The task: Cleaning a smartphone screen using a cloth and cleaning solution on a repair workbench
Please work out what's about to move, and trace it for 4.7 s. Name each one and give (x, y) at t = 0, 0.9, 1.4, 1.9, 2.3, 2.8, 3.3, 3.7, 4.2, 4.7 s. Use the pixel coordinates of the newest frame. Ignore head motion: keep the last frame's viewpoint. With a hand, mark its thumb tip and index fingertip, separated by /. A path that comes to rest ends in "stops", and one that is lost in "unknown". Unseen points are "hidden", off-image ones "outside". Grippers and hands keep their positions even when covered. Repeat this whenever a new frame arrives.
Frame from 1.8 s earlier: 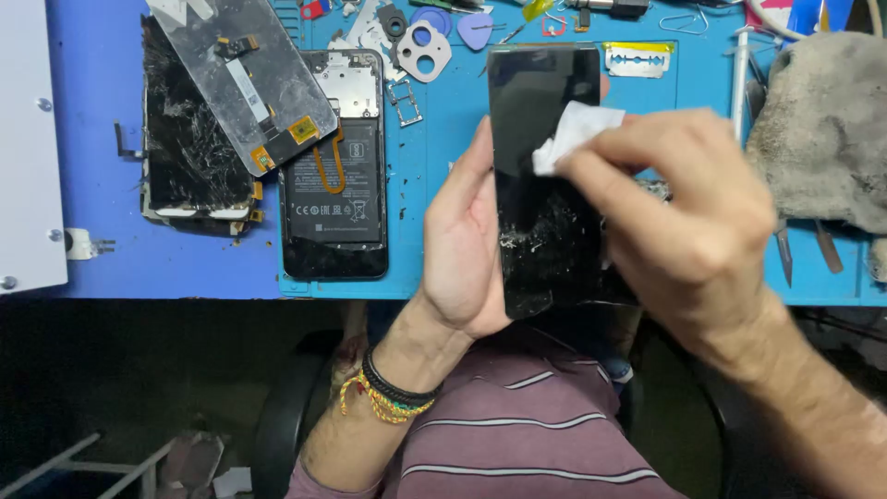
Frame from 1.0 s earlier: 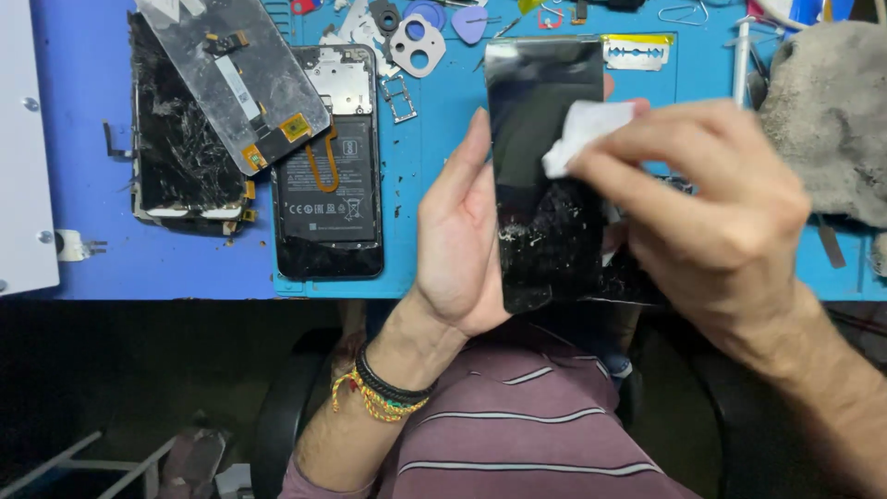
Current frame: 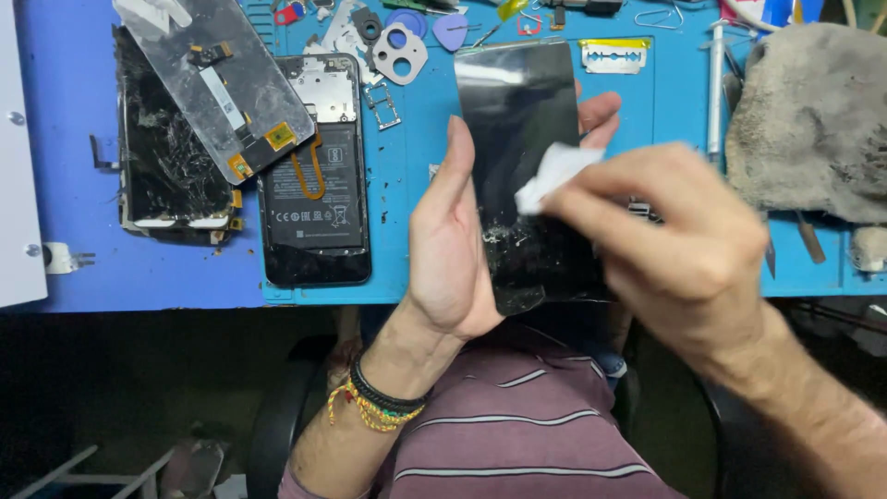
thin black phone screen panel: (528, 176) (528, 189) (566, 199) (557, 196) (566, 192) (560, 189) (555, 190) (553, 182) (550, 179) (539, 176)
small white cleaning cloth: (554, 176) (692, 181) (668, 208) (728, 195) (613, 184) (584, 198) (604, 183) (604, 183) (585, 187) (541, 225)
left hand: (471, 116)/(603, 100) (463, 156)/(487, 111) (487, 142)/(480, 91) (485, 120)/(623, 105) (503, 122)/(644, 121) (493, 126)/(620, 109) (503, 122)/(621, 101) (492, 119)/(615, 96) (495, 116)/(612, 87) (480, 113)/(597, 77)
right hand: (601, 198)/(552, 195) (732, 148)/(734, 163) (667, 206)/(706, 188) (700, 189)/(727, 207) (641, 192)/(606, 183) (616, 221)/(581, 199) (667, 188)/(605, 180) (661, 191)/(600, 188) (635, 199)/(581, 188) (564, 259)/(534, 232)

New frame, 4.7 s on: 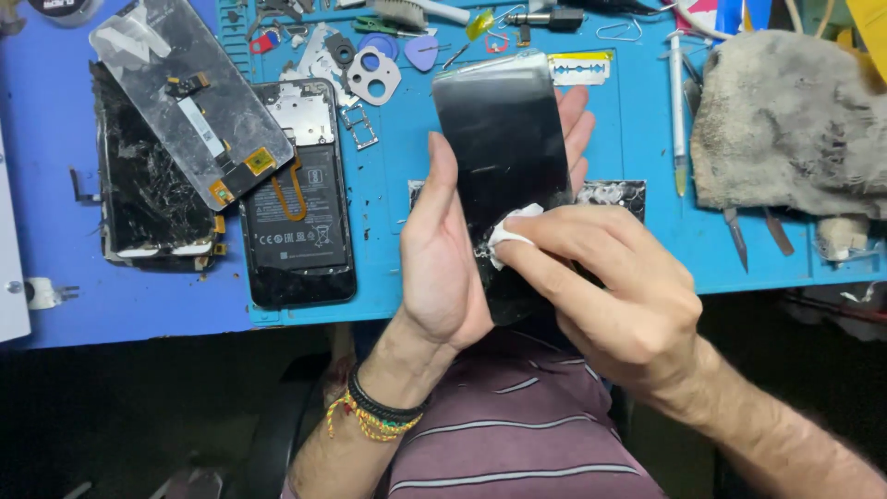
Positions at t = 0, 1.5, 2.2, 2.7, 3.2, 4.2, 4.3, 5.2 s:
thin black phone screen panel: (510, 184) (515, 183) (510, 192) (521, 203) (507, 195) (523, 217) (524, 229) (519, 223)
small white cleaning cloth: (511, 233) (570, 187) (576, 190) (580, 188) (572, 189) (694, 209) (697, 209) (527, 269)
left hand: (447, 128)/(560, 87) (416, 155)/(550, 88) (436, 161)/(571, 101) (447, 171)/(584, 122) (435, 165)/(569, 109) (564, 200)/(550, 141) (557, 216)/(511, 120) (469, 323)/(464, 208)
right hand: (535, 265)/(506, 240) (610, 180)/(569, 184) (621, 174)/(576, 182) (627, 169)/(581, 179) (619, 172)/(575, 180) (701, 197)/(706, 197) (703, 196)/(708, 197) (560, 250)/(550, 241)

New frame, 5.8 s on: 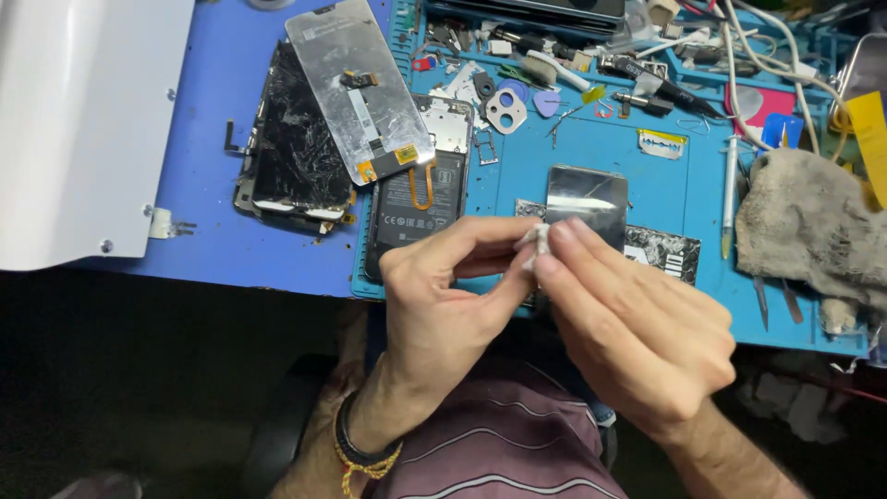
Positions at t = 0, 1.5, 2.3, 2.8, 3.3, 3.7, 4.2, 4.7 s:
thin black phone screen panel: (585, 222) (585, 222) (585, 222) (585, 222) (585, 222) (585, 222) (585, 222) (586, 247)
small white cleaning cloth: (538, 243) (183, 218) (123, 312) (47, 290) (63, 265) (356, 281) (745, 284) (712, 282)
clear spray bottle: hidden outside (387, 362) outside outside outside hidden hidden
left hand: (536, 249)/(535, 231) (153, 243)/(150, 188) (116, 338)/(74, 276) (42, 327)/outside (41, 299)/(23, 238) (339, 298)/(344, 265) (558, 361)/(548, 319) (588, 288)/(612, 265)

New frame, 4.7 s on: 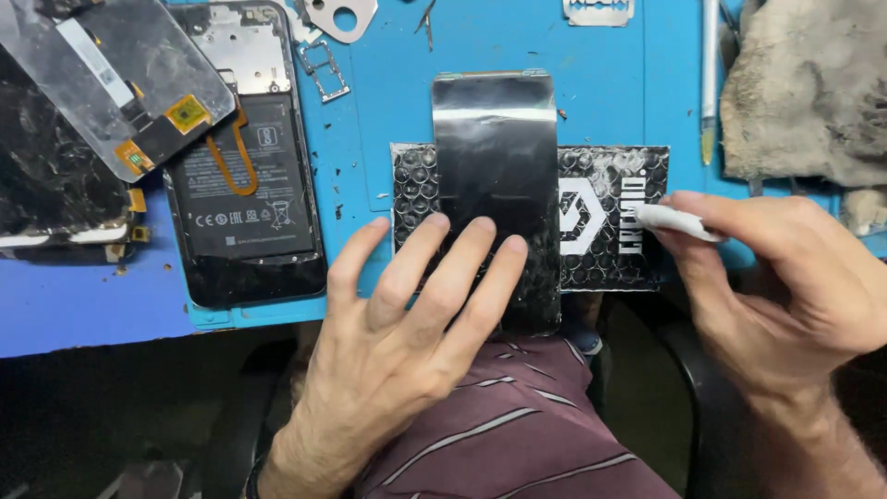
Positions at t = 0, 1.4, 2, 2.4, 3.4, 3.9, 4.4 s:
small white cleaning cloth: (674, 222) hidden hidden (551, 197) (547, 221) (556, 181) (560, 237)
left hand: (489, 279)/(518, 240) (496, 241)/(490, 225) (491, 241)/(494, 228) (497, 244)/(497, 226) (505, 251)/(509, 226) (504, 247)/(505, 234) (506, 242)/(505, 239)

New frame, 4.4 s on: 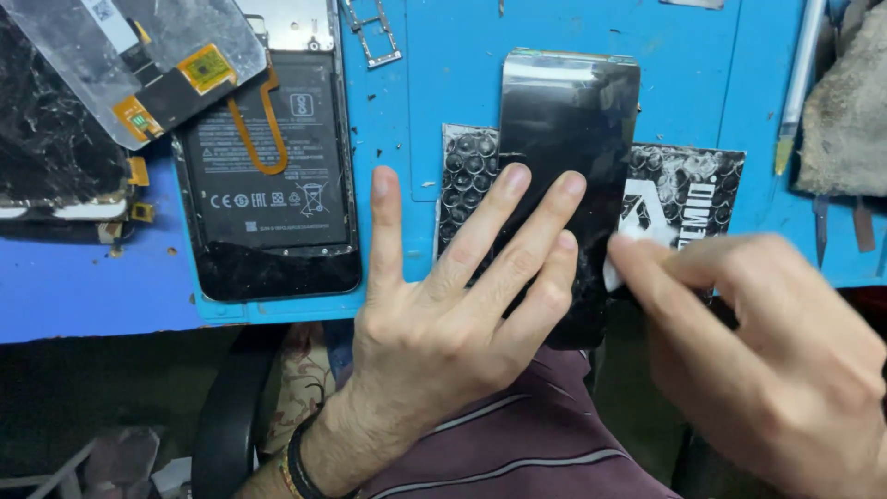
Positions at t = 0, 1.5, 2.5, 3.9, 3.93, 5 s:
small white cleaning cloth: (626, 252) (619, 237) (676, 252) (580, 247) (562, 247) (550, 261)
left hand: (572, 256)/(567, 251) (569, 258)/(566, 249) (566, 252)/(568, 239) (540, 255)/(539, 242) (541, 261)/(540, 244) (528, 253)/(533, 213)
right hand: (658, 274)/(625, 222) (650, 261)/(612, 234) (709, 266)/(684, 253) (601, 286)/(571, 243) (581, 285)/(558, 246) (590, 275)/(552, 255)

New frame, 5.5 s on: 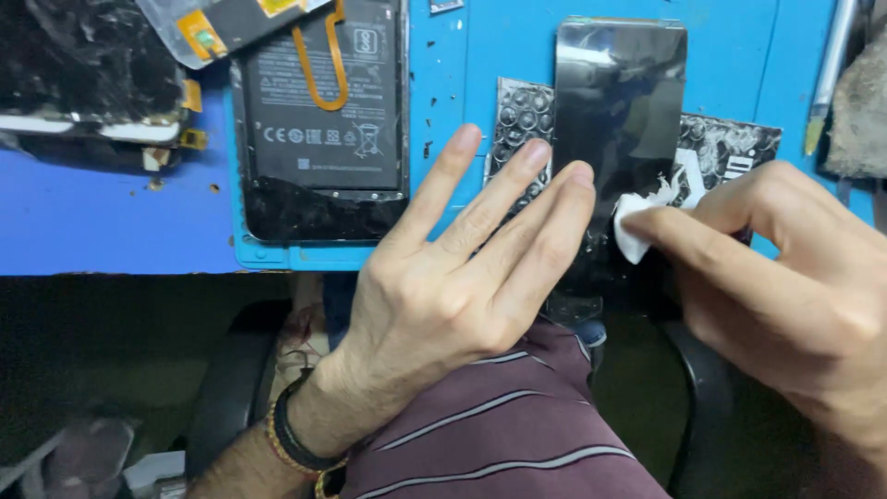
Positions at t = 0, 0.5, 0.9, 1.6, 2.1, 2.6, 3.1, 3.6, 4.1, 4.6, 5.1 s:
thin black phone screen panel: (615, 166) (619, 157) (620, 165) (624, 162) (621, 167) (633, 171) (653, 161) (628, 163) (625, 162) (635, 158) (635, 155)
small white cleaning cloth: (636, 223) (623, 202) (590, 241) (621, 196) (601, 231) (781, 243) (703, 217) (641, 203) (621, 233) (621, 240) (645, 205)
left hand: (573, 208)/(587, 177) (576, 208)/(593, 169) (574, 215)/(592, 176) (513, 224)/(588, 167) (532, 225)/(584, 171) (551, 212)/(607, 178) (667, 307)/(612, 205) (607, 176)/(615, 162) (605, 177)/(615, 164) (599, 189)/(621, 163) (592, 193)/(617, 160)
right hand: (660, 221)/(618, 210) (654, 225)/(626, 208) (622, 241)/(600, 226) (656, 228)/(617, 199) (651, 248)/(606, 224) (812, 240)/(785, 239) (767, 224)/(714, 200) (691, 245)/(651, 205) (672, 279)/(633, 233) (665, 280)/(632, 243) (677, 263)/(634, 216)

